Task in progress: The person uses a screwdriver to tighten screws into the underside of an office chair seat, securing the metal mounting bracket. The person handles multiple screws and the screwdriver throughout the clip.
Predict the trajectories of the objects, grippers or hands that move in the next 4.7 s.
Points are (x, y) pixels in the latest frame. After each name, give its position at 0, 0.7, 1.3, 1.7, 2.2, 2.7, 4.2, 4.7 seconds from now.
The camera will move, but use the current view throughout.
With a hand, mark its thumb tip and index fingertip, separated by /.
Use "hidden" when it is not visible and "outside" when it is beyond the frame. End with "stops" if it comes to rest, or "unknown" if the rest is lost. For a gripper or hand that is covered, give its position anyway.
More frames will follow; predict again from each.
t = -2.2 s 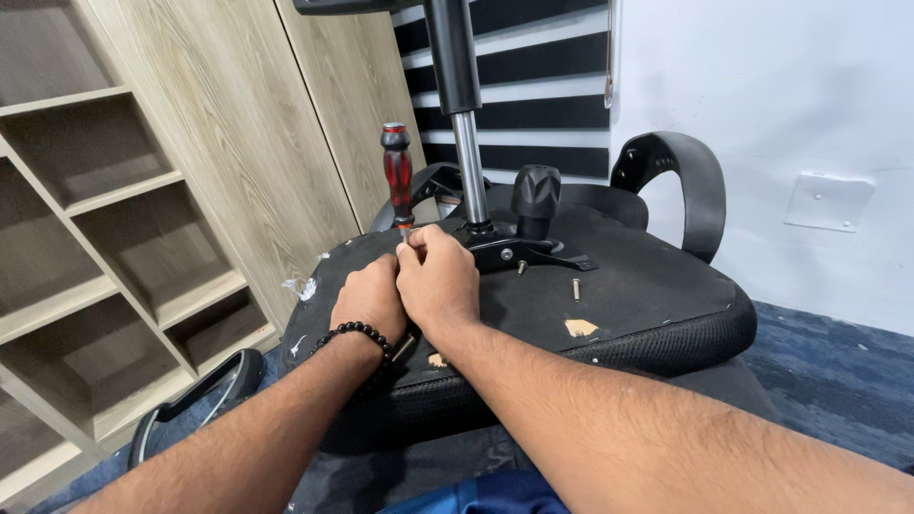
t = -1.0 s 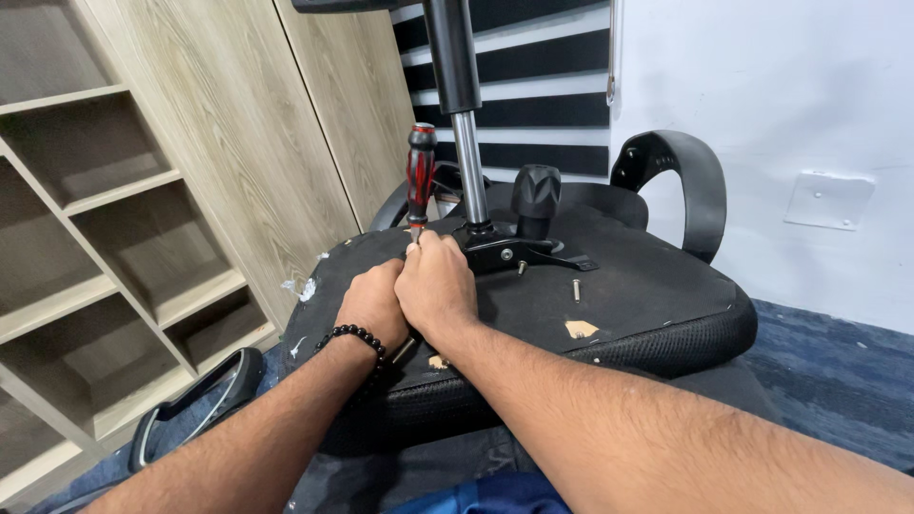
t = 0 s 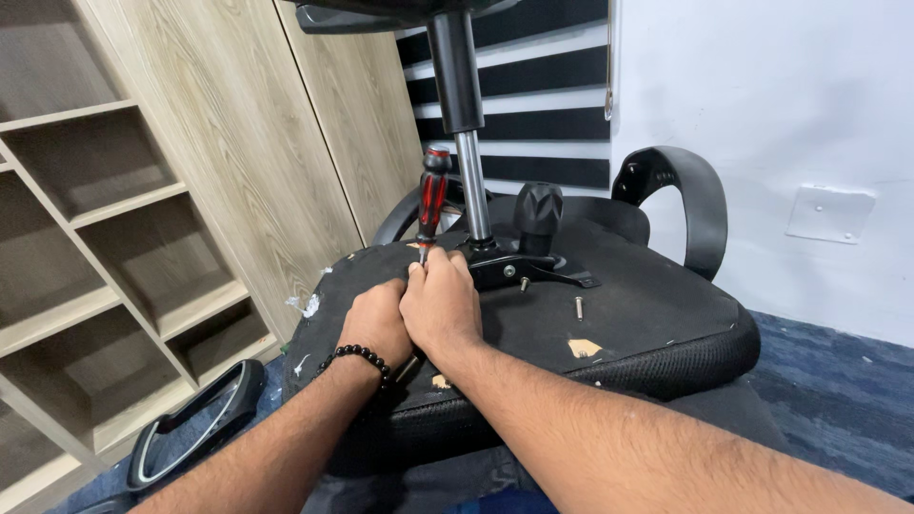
red and black screwdriver: (430, 217) (427, 220) (381, 222) (403, 216) (423, 218) (404, 221) (421, 218) (414, 218)

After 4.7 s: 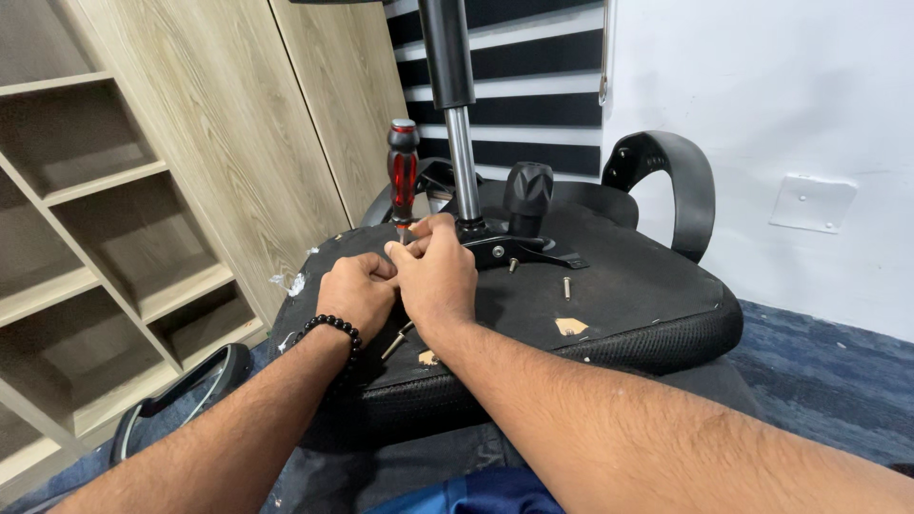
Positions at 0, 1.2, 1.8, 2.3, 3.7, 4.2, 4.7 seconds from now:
red and black screwdriver: (403, 193) (409, 189) (394, 190) (417, 187) (412, 187) (414, 186) (377, 191)
right hand: (392, 245)/(409, 241) (401, 244)/(406, 250) (394, 252)/(398, 254) (400, 249)/(406, 260) (399, 243)/(406, 252) (400, 244)/(410, 244) (390, 243)/(390, 238)

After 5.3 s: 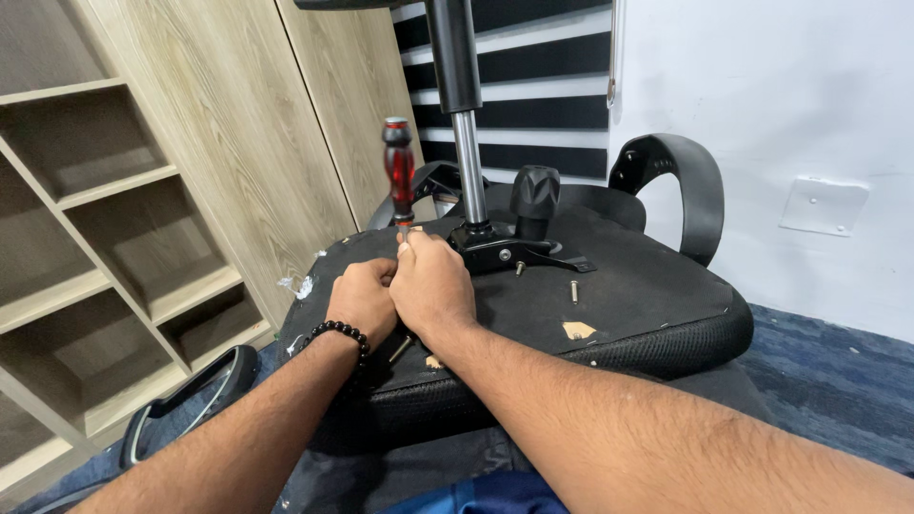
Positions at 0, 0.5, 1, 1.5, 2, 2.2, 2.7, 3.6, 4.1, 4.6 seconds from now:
red and black screwdriver: (401, 190) (413, 191) (413, 194) (395, 189) (410, 189) (411, 190) (425, 190) (423, 192) (441, 194) (425, 188)
right hand: (405, 247)/(405, 256) (400, 247)/(410, 254) (405, 252)/(411, 256) (396, 254)/(400, 252) (408, 251)/(410, 251) (405, 249)/(411, 255) (409, 246)/(418, 241) (407, 243)/(416, 251) stops

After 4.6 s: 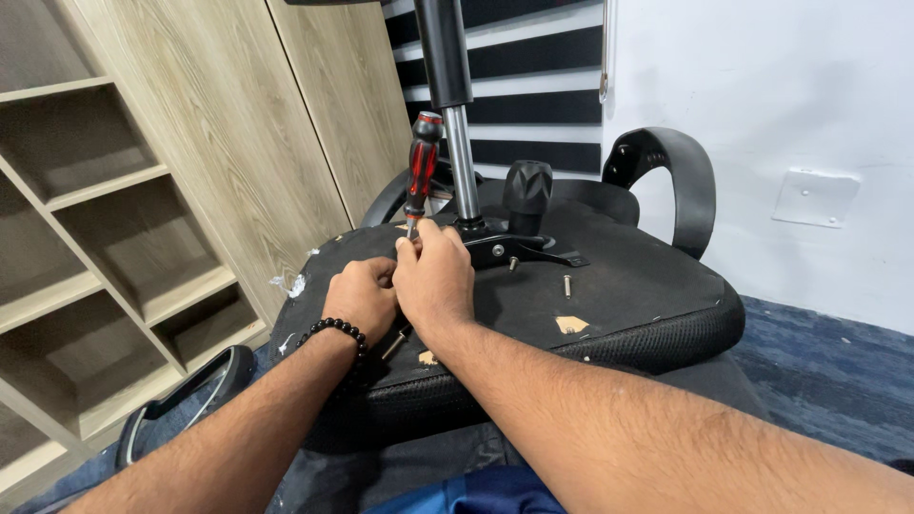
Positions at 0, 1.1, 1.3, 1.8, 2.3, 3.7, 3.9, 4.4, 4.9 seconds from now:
red and black screwdriver: (418, 184) (427, 191) (422, 191) (429, 193) (433, 195) (362, 193) (357, 197) (377, 188) (387, 187)
right hand: (402, 242)/(411, 251) (405, 237)/(411, 242) (404, 238)/(409, 240) (405, 236)/(410, 245) (405, 241)/(412, 244) (382, 247)/(389, 242) (380, 248)/(391, 238) (390, 239)/(393, 245) (391, 247)/(396, 252)

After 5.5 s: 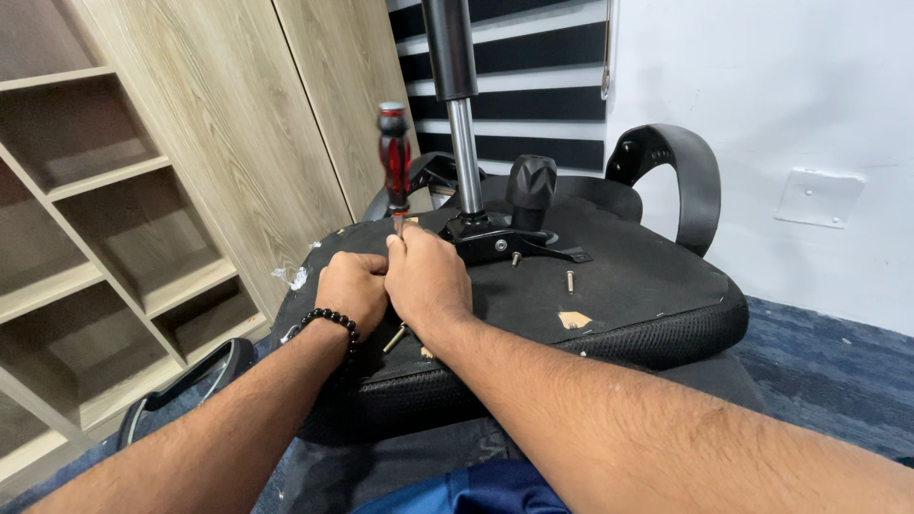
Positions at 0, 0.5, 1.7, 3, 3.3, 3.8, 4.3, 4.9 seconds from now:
red and black screwdriver: (397, 177) (404, 180) (437, 179) (409, 183) (406, 184) (354, 191) (392, 174) (421, 175)
right hand: (393, 238)/(396, 247) (396, 240)/(405, 243) (410, 235)/(415, 234) (394, 242)/(406, 240) (392, 242)/(408, 248) (383, 246)/(386, 248) (393, 236)/(399, 239) (404, 235)/(410, 240)

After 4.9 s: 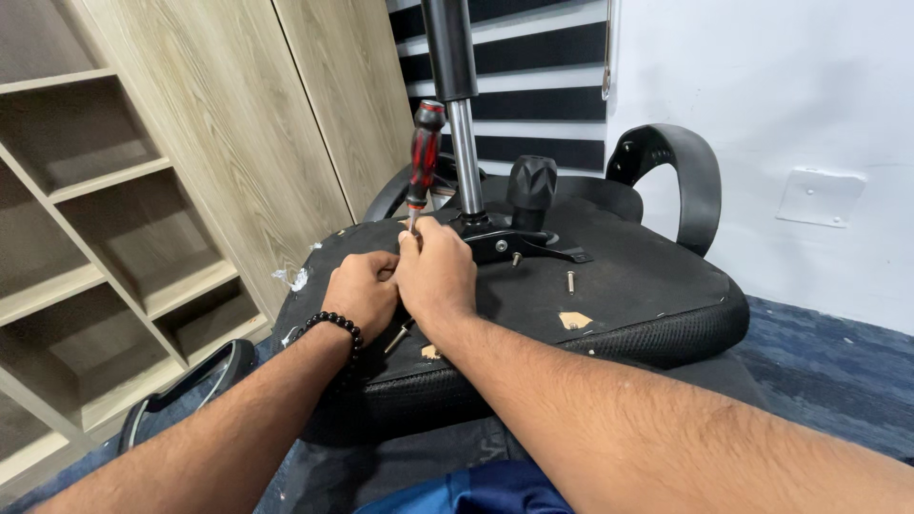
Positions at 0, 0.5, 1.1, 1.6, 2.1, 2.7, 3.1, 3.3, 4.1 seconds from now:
red and black screwdriver: (421, 176) (410, 178) (402, 178) (404, 181) (412, 177) (433, 176) (426, 177) stops

